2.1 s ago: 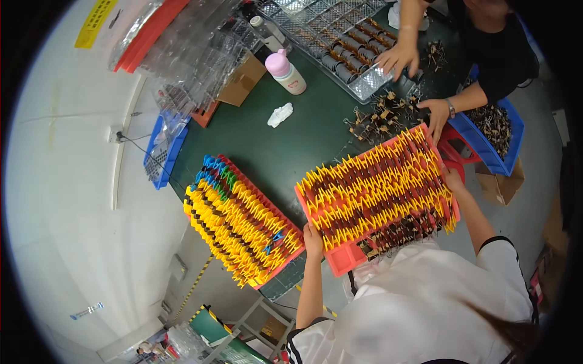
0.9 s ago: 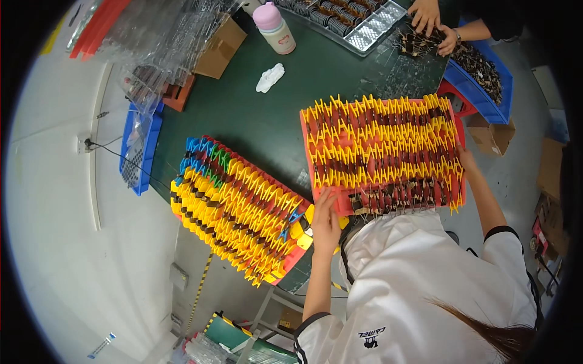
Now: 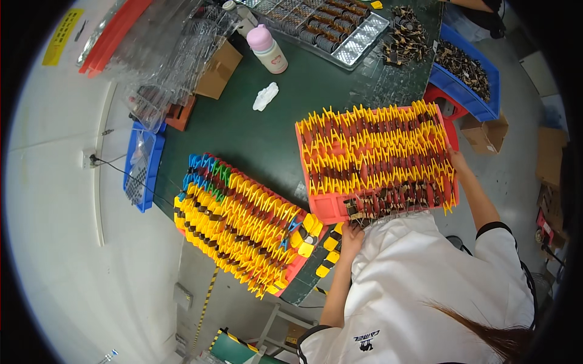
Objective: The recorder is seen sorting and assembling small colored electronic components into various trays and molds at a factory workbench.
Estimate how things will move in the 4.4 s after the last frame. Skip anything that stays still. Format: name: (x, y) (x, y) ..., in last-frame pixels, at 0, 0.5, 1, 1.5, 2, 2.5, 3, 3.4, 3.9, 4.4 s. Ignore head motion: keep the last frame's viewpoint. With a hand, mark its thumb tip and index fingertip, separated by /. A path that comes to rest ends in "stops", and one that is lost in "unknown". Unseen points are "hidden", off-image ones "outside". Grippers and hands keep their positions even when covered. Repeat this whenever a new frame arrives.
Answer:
red tray of yellow clips and binder clips: (376, 162) (373, 148) (357, 132) (349, 129) (349, 130) (344, 131) stops
lens stack with wide yellow clips: (335, 237) (335, 237) (335, 237) (335, 237) (335, 237) (313, 263) (287, 293) (269, 298) hidden hidden
left hand: (362, 230)/(348, 218) (352, 210)/(331, 197) (322, 173)/(301, 172) (320, 173)/(296, 172) (339, 273)/(329, 263) (338, 273)/(328, 264) (333, 282)/(325, 273) (304, 276)/(296, 265) (301, 275)/(293, 267) (300, 274)/(290, 270)
right hand: (449, 143)/(443, 152) (448, 149)/(442, 161) (432, 151)/(423, 160) (422, 149)/(413, 159) (418, 150)/(410, 152) (358, 239)/(341, 241) (354, 235)/(344, 236) (346, 230)/(335, 231) (326, 227)/(318, 228) (328, 228)/(319, 228)

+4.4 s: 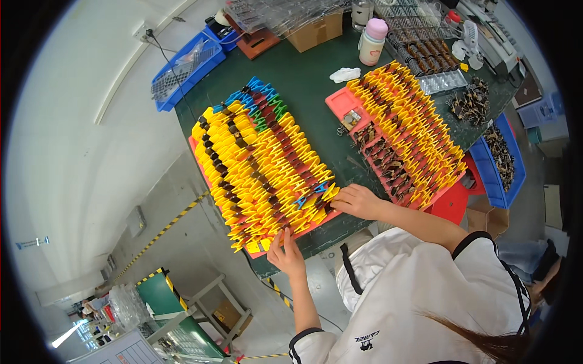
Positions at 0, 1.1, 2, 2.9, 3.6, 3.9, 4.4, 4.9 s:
lens stack with binder clips: hidden hidden hidden (442, 106) (343, 121) (342, 122) (352, 121) (359, 126)
left hand: (291, 238)/(286, 229) (287, 237)/(286, 230) (337, 129)/(336, 113) (345, 134)/(347, 122) (348, 139)/(355, 127) (336, 131)/(335, 118) (346, 126)/(344, 115) (354, 125)/(351, 119)
right hand: (343, 209)/(335, 205) (340, 210)/(327, 194) (449, 147)/(455, 133) (445, 112)/(447, 108) (350, 117)/(344, 116) (352, 123)/(346, 121) (366, 141)/(363, 139) (369, 145)/(367, 142)

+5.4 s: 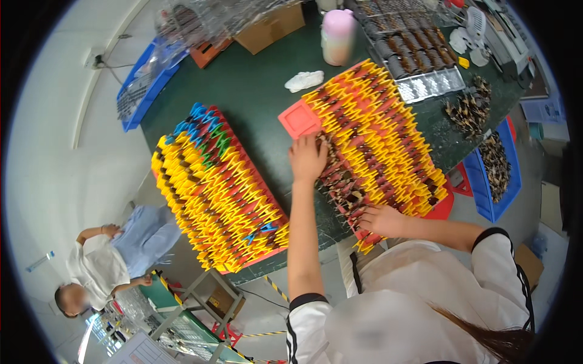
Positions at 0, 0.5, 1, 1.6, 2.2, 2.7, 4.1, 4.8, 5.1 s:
left hand: (325, 143)/(315, 131) (379, 250)/(373, 235) (373, 246)/(371, 235) (375, 243)/(370, 229) stops
right hand: (371, 228)/(363, 223) (379, 221)/(372, 216) (378, 227)/(375, 224) (377, 231)/(372, 225) (465, 122)/(465, 112) (450, 115)/(449, 107) (372, 226)/(365, 222) stops

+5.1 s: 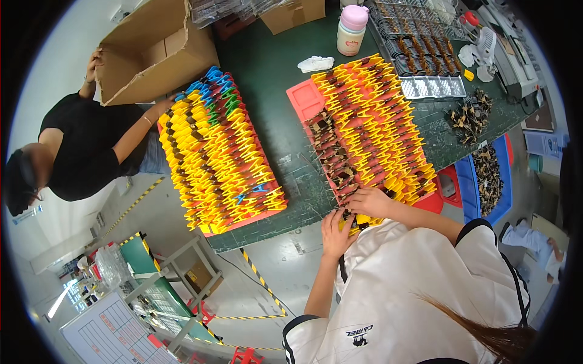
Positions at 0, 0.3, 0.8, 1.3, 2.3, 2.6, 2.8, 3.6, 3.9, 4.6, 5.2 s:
lens stack with binder clips: hidden hidden hidden hidden hidden hidden hidden (438, 132) (394, 150) (357, 97) hidden
left hand: (358, 232)/(352, 216) (352, 230)/(346, 215) (353, 232)/(348, 214) (357, 234)/(348, 218) (348, 187)/(338, 174) (353, 180)/(347, 168) (354, 178)/(350, 167) (348, 165)/(347, 153) (386, 151)/(382, 125) (308, 118)/(306, 114) (293, 117)/(289, 112)
right hand: (356, 212)/(350, 207) (349, 207)/(345, 199) (452, 135)/(476, 127) (439, 140)/(453, 130) (451, 120)/(459, 123) (454, 115)/(461, 116) (456, 115)/(463, 114) (442, 135)/(444, 141) (408, 151)/(415, 155) (356, 101)/(355, 83) (304, 107)/(286, 98)

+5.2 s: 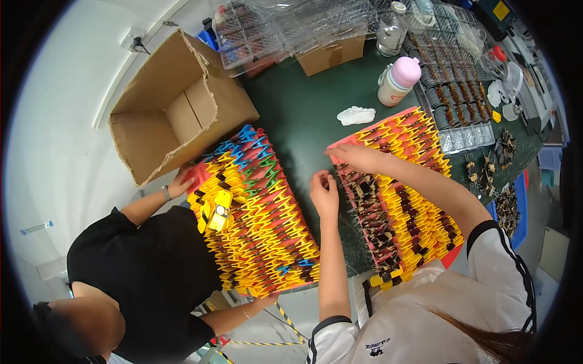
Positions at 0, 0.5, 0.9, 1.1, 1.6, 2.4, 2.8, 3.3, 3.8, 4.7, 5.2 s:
lens stack with binder clips: hidden hidden (471, 172) (465, 167) (339, 157) hidden hidden hidden hidden hidden hidden
lens stack with binder clips: hidden hidden hidden hidden hidden (485, 167) (464, 146) (331, 151) (340, 147) stops
left hand: (334, 177)/(329, 171) (343, 170)/(343, 160) (346, 167)/(347, 157) (341, 169)/(343, 157) (346, 170)/(344, 160) (338, 152)/(334, 146) (330, 155)/(326, 151) (338, 169)/(337, 158) (333, 147)/(332, 142) (347, 246)/(340, 239) (376, 274)/(369, 275)
right hand: (345, 165)/(327, 156) (416, 176)/(412, 165) (469, 179)/(474, 169) (468, 172)/(468, 163) (343, 156)/(338, 154) (482, 173)/(489, 169) (468, 156)/(470, 151) (341, 150)/(336, 144) (348, 147)/(341, 144) (344, 150)/(336, 139) (400, 241)/(395, 237)

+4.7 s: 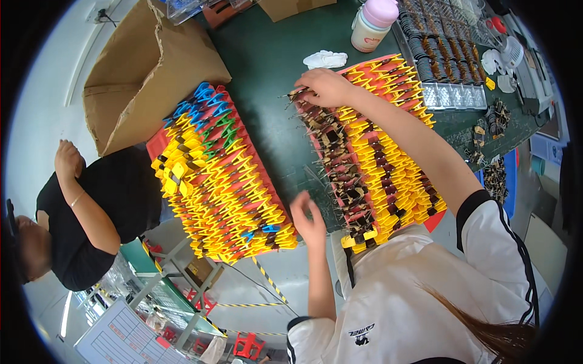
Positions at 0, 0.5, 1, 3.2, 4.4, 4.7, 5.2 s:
left hand: (313, 203)/(305, 194) (349, 235)/(342, 236) (347, 231)/(352, 232) (334, 228)/(339, 231) (317, 224)/(325, 228) (307, 212)/(316, 215) (293, 198)/(305, 198)
right hand: (308, 97)/(300, 85) (372, 200)/(367, 194) (377, 204)/(368, 196) (367, 242)/(360, 235) outside unknown

